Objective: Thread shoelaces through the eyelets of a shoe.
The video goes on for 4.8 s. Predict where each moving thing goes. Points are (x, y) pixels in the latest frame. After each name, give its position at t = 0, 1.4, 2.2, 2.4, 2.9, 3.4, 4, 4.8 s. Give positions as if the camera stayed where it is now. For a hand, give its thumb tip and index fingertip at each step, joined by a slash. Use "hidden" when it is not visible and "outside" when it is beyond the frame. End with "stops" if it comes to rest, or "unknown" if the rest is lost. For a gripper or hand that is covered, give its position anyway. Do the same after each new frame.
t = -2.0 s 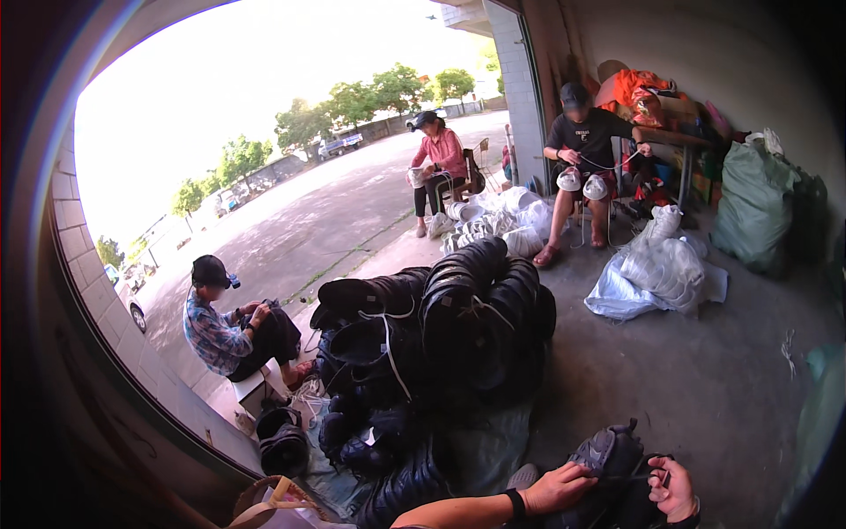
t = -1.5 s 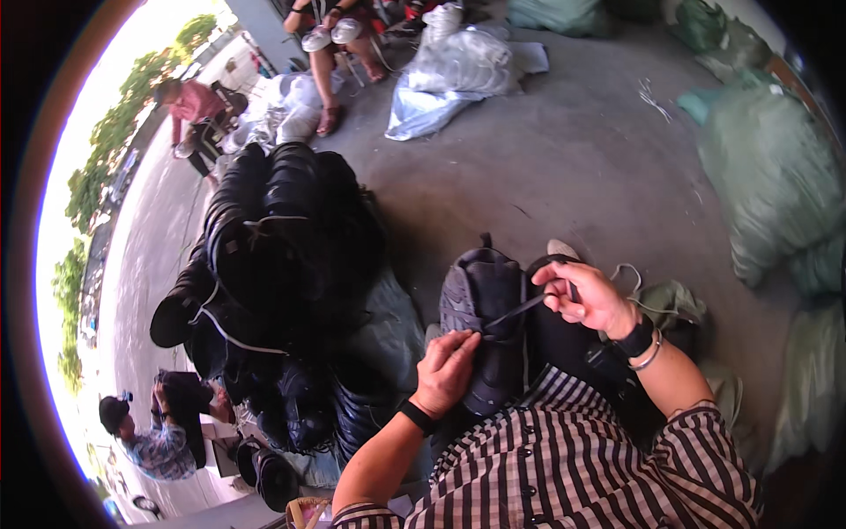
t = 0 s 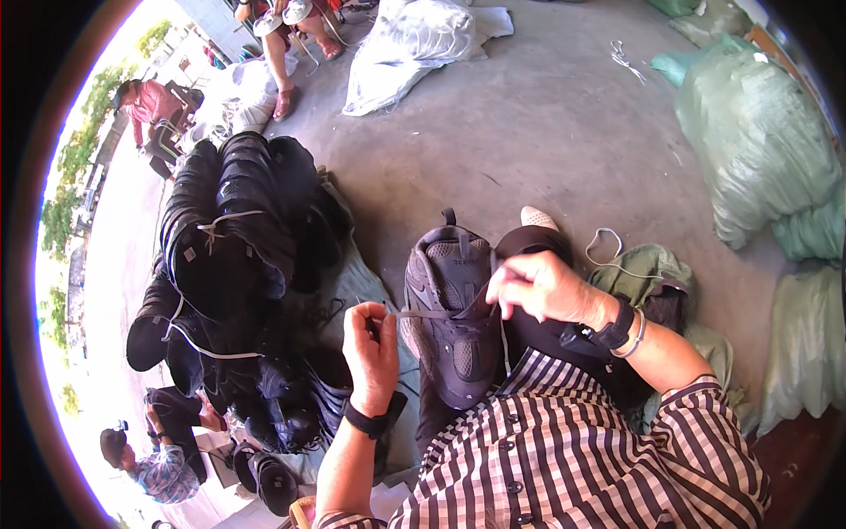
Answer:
dark flat shoelace: (447, 315) (488, 312) (469, 316) (472, 315) (471, 317) (460, 325) (458, 325) (450, 322)
left hand: (390, 316)/(381, 315) (417, 332)/(424, 321) (433, 319)/(436, 331) (435, 311)/(430, 324) (432, 312)/(433, 326) (414, 321)/(418, 334) (411, 318)/(419, 335) (411, 324)/(408, 319)
right hand: (497, 300)/(495, 307) (602, 262)/(595, 272) (509, 311)/(511, 309) (514, 318)/(520, 318) (511, 313)/(517, 312) (494, 319)/(502, 315) stops

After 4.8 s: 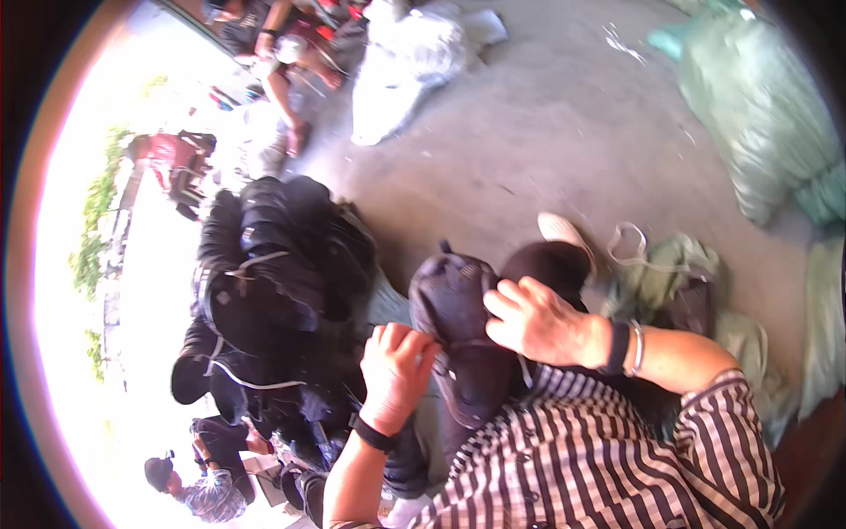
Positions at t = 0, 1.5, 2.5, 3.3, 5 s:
dark gray shoe upper: (463, 333) (495, 327) (496, 331) (501, 327) (497, 338)
dark flat shoelace: (465, 344) (496, 324) (496, 306) (491, 307) (495, 341)
left hand: (430, 349)/(425, 344) (482, 302)/(475, 293) (475, 284)/(474, 287) (478, 290)/(468, 292) (503, 329)/(535, 336)
right hand: (508, 335)/(515, 330) (497, 322)/(497, 312) (480, 259)/(479, 270) (495, 300)/(498, 293) (499, 310)/(495, 318)

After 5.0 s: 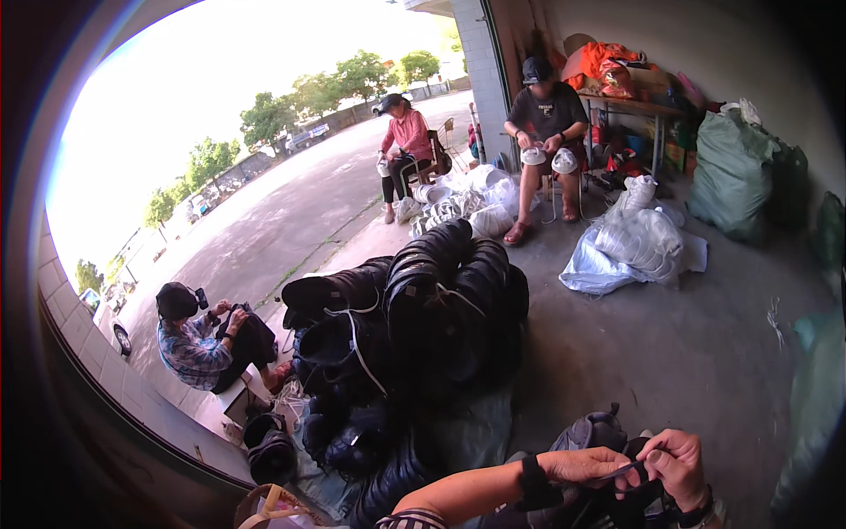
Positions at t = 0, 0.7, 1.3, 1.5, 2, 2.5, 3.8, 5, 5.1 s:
dark flat shoelace: (624, 469) (581, 460) (594, 471) (594, 471) (590, 468) (594, 466) (583, 461) (588, 472) (588, 471)
left hand: (629, 467)/(631, 485) (413, 353)/(418, 365) (559, 475)/(568, 460) (570, 475)/(579, 464) (571, 459)/(560, 459) (556, 461)/(547, 456) (498, 397)/(501, 393) (552, 452)/(553, 458) (552, 450)/(553, 455)
right hand: (652, 449)/(645, 453) (762, 442)/(761, 443) (638, 479)/(631, 477) (599, 511)/(598, 506) (618, 473)/(618, 469) (671, 457)/(666, 460) (646, 477)/(638, 485) (614, 478)/(615, 483) (614, 478)/(615, 483)

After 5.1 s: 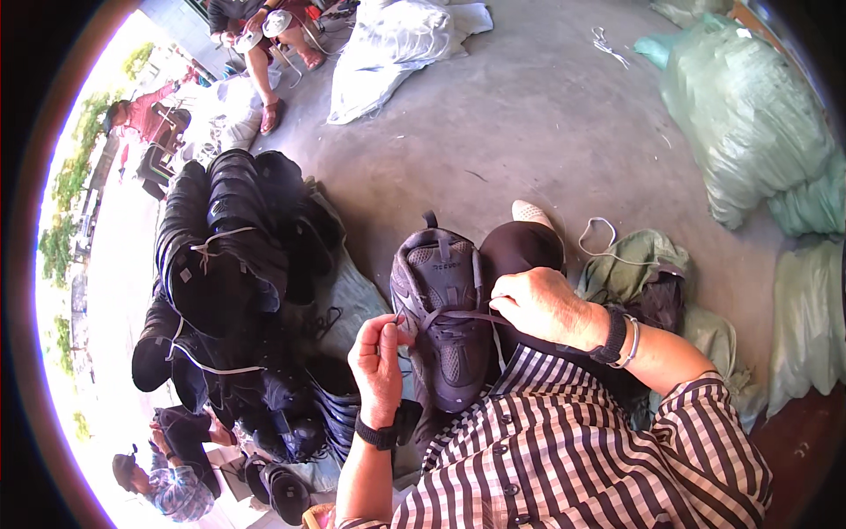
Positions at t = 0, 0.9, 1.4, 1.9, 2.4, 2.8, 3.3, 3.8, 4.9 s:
dark flat shoelace: (456, 315) (453, 314) (451, 312) (456, 294) (465, 290) (466, 292) (473, 280) (484, 301) (484, 301)
left hand: (393, 322)/(402, 324) (414, 316)/(418, 328) (421, 314)/(410, 311) (428, 313)/(434, 291) (434, 293)/(438, 288) (445, 305)/(441, 298) (435, 269)/(430, 264) (432, 294)/(432, 289) (437, 301)/(441, 295)
right hand: (496, 301)/(503, 304) (500, 303)/(501, 301) (503, 302)/(505, 303) (493, 296)/(492, 294) (481, 298)/(476, 288) (488, 300)/(488, 294) (484, 247)/(481, 254) (507, 256)/(494, 260) (504, 259)/(495, 264)

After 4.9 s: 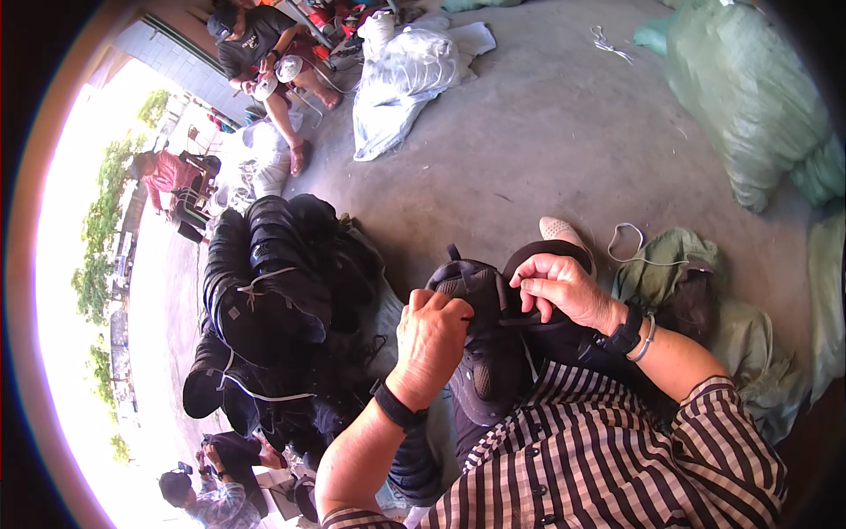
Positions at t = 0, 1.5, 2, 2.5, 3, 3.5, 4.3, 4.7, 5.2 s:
dark flat shoelace: (508, 321) (513, 283) (500, 291) (506, 306) (500, 323) (477, 323) stops
left hand: (465, 325)/(469, 319) (511, 327)/(510, 315) (494, 321)/(499, 310) (510, 325)/(509, 316) (496, 329)/(498, 316) (463, 322)/(451, 318) (459, 327)/(456, 314) (463, 328)/(464, 320) (430, 339)/(429, 333)
right hand: (523, 281)/(516, 286) (529, 279)/(520, 277) (499, 287)/(498, 287) (501, 299)/(499, 299) (502, 311)/(503, 308) (496, 311)/(499, 307) (483, 311)/(484, 308) (486, 312)/(485, 307) (504, 285)/(519, 283)

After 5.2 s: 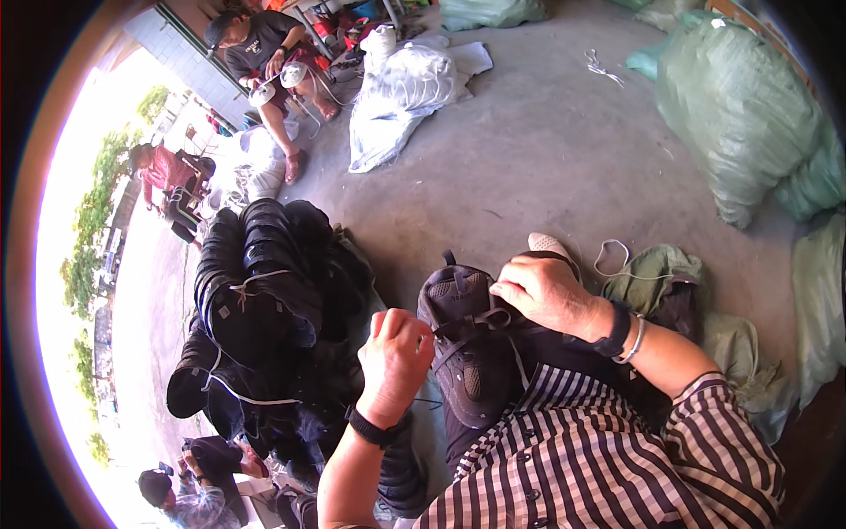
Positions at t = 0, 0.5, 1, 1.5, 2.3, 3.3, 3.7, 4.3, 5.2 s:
dark flat shoelace: (465, 325) (461, 321) (466, 320) (445, 327) (471, 322) (476, 319) (481, 317) (475, 334) (463, 333)
left hand: (425, 339)/(424, 333) (402, 326)/(410, 344) (231, 380)/(238, 368) (229, 372)/(232, 350) (441, 356)/(440, 346) (441, 322)/(429, 316) (446, 348)/(427, 336) (436, 351)/(430, 353) (387, 324)/(388, 318)
right hand: (497, 287)/(512, 286) (507, 320)/(519, 320) (686, 215)/(682, 221) (522, 310)/(514, 302) (512, 338)/(515, 332) (514, 287)/(513, 287) (554, 247)/(547, 240) (521, 346)/(521, 334) (520, 352)/(514, 344)

